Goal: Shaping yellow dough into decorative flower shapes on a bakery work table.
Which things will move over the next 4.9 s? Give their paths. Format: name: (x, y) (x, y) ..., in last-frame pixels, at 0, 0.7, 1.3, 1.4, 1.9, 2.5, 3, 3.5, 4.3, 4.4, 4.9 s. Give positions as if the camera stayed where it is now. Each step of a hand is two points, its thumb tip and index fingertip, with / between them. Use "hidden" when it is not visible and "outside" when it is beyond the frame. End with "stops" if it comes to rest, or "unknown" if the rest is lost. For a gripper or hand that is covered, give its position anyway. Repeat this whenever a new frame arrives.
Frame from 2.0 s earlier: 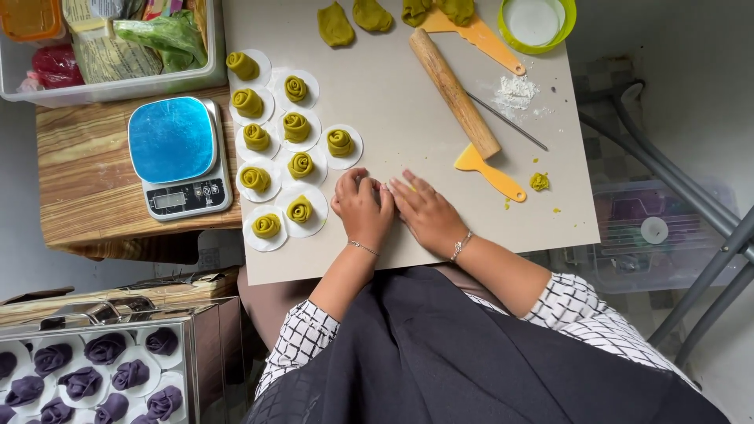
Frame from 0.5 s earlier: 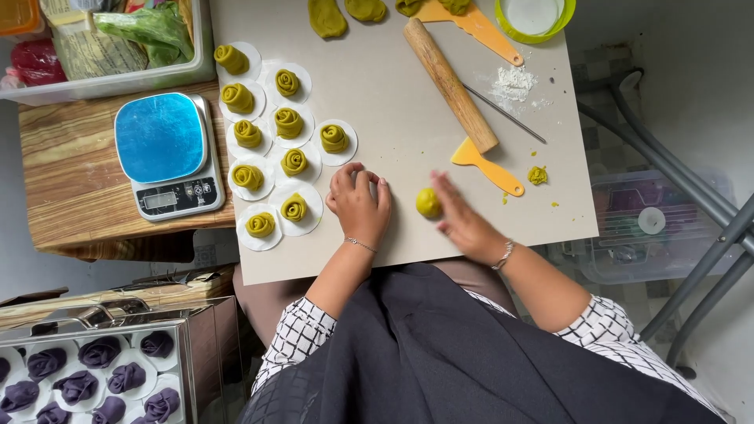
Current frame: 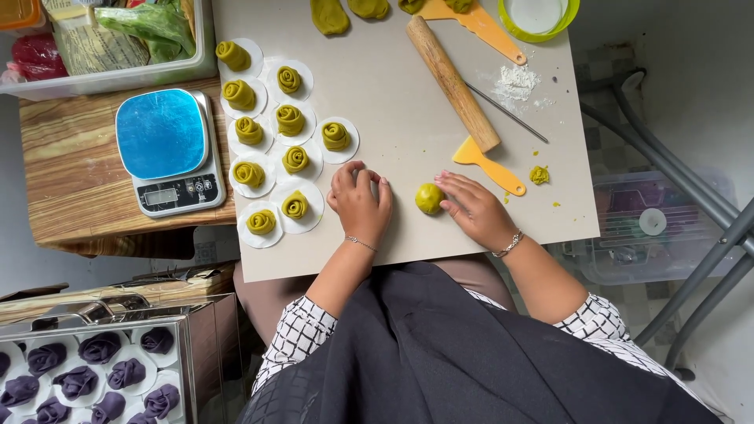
right hand: (439, 205)/(435, 184) (413, 216)/(403, 202) (415, 220)/(406, 202) (421, 222)/(416, 198) (406, 222)/(397, 204) (410, 200)/(404, 177) (419, 193)/(418, 164) (426, 209)/(426, 179) (417, 195)/(416, 171) (405, 209)/(398, 186) (414, 195)/(419, 169)

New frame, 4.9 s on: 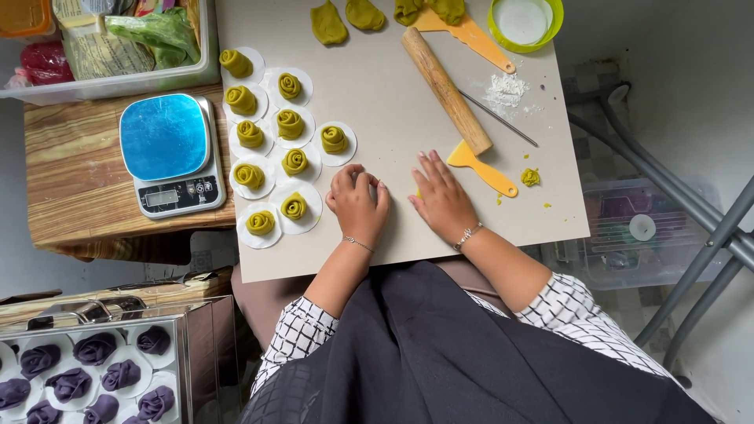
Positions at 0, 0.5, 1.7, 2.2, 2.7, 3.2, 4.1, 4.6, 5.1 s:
right hand: (409, 195)/(414, 171) (420, 219)/(415, 187) (404, 225)/(413, 180) (427, 223)/(421, 200) (425, 224)/(416, 209) (436, 205)/(432, 182) (400, 210)/(394, 185) (405, 197)/(403, 176) (416, 204)/(416, 179)

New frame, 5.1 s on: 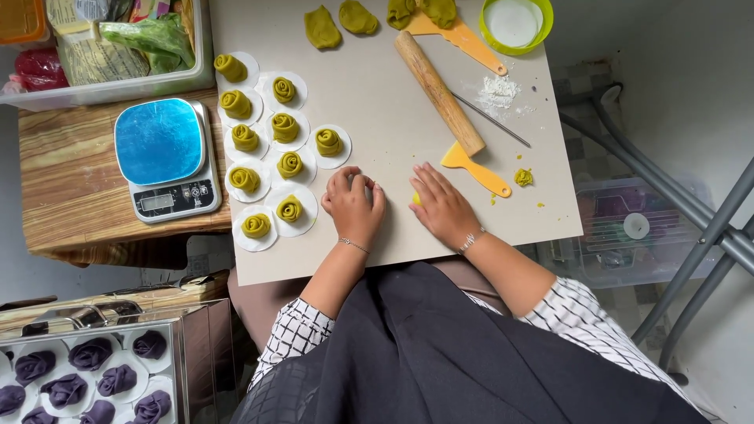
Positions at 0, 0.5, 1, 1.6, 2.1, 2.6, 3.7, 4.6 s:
yellow dough ball: (422, 199) (425, 214) (419, 212) (412, 210) (417, 204) stops
left hand: (375, 189)/(371, 191) (374, 190)/(371, 192) (373, 190)/(369, 192) (373, 190)/(370, 191) (374, 190)/(370, 192) (374, 190)/(371, 192) (418, 206)/(418, 193) (410, 202)/(413, 195)
right hand: (410, 205)/(410, 180) (421, 225)/(413, 201) (408, 229)/(397, 210) (408, 225)/(399, 208) (394, 210)/(385, 191) (406, 213)/(400, 190) (417, 213)/(419, 193) (438, 202)/(420, 192)

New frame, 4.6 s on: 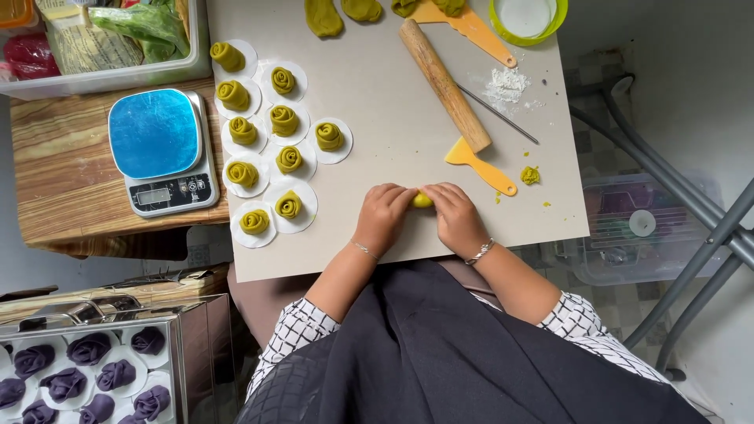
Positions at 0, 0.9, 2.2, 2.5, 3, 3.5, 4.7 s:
left hand: (411, 198)/(414, 192) (390, 192)/(393, 186) (411, 212)/(399, 184) (413, 211)/(401, 184) (398, 207)/(395, 184) (402, 211)/(403, 188) (422, 198)/(417, 185)
right hand: (440, 200)/(422, 189) (426, 180)/(417, 153) (411, 211)/(415, 174) (412, 207)/(407, 179) (403, 202)/(401, 182) (411, 206)/(409, 187) (425, 195)/(425, 183)

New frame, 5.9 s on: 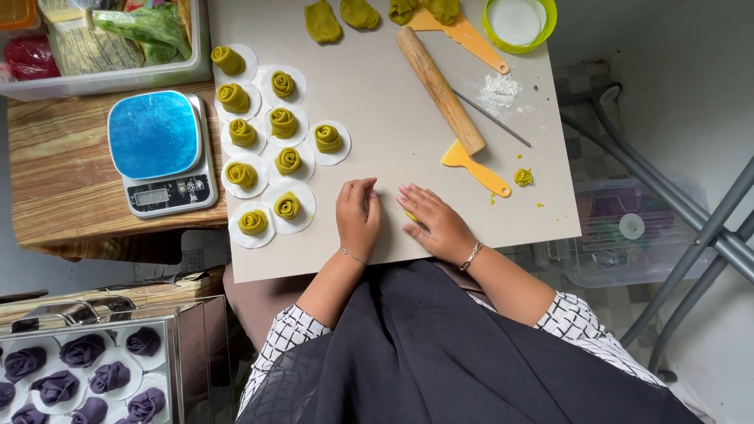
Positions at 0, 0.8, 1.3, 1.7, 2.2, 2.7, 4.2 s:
right hand: (401, 228)/(395, 202) (418, 224)/(407, 200) (394, 231)/(383, 212) (395, 198)/(391, 174) (413, 221)/(415, 189) (407, 208)/(392, 198) (415, 220)/(405, 201)

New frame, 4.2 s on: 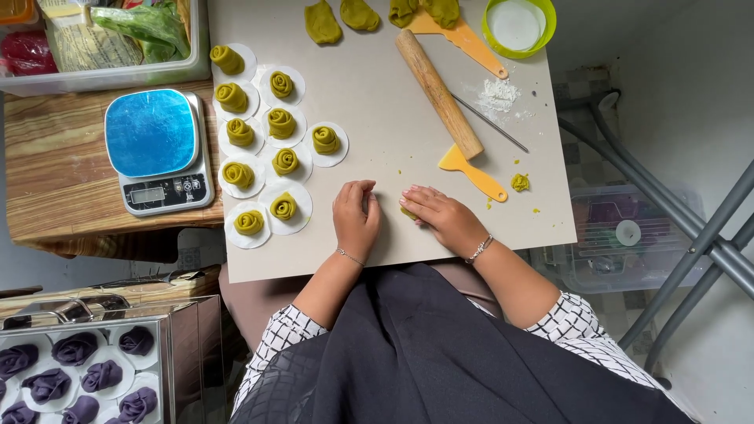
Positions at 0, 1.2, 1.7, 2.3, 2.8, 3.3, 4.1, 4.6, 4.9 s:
yellow dough ball: (411, 210) (415, 208) (413, 208) (410, 207) (411, 197) (406, 193) (412, 204) stops
right hand: (411, 223)/(401, 204) (410, 219)/(406, 195) (405, 227)/(395, 208) (399, 218)/(398, 181) (409, 218)/(400, 187) (401, 207)/(398, 175) (404, 212)/(403, 189) (420, 225)/(404, 202) (400, 226)/(397, 195)

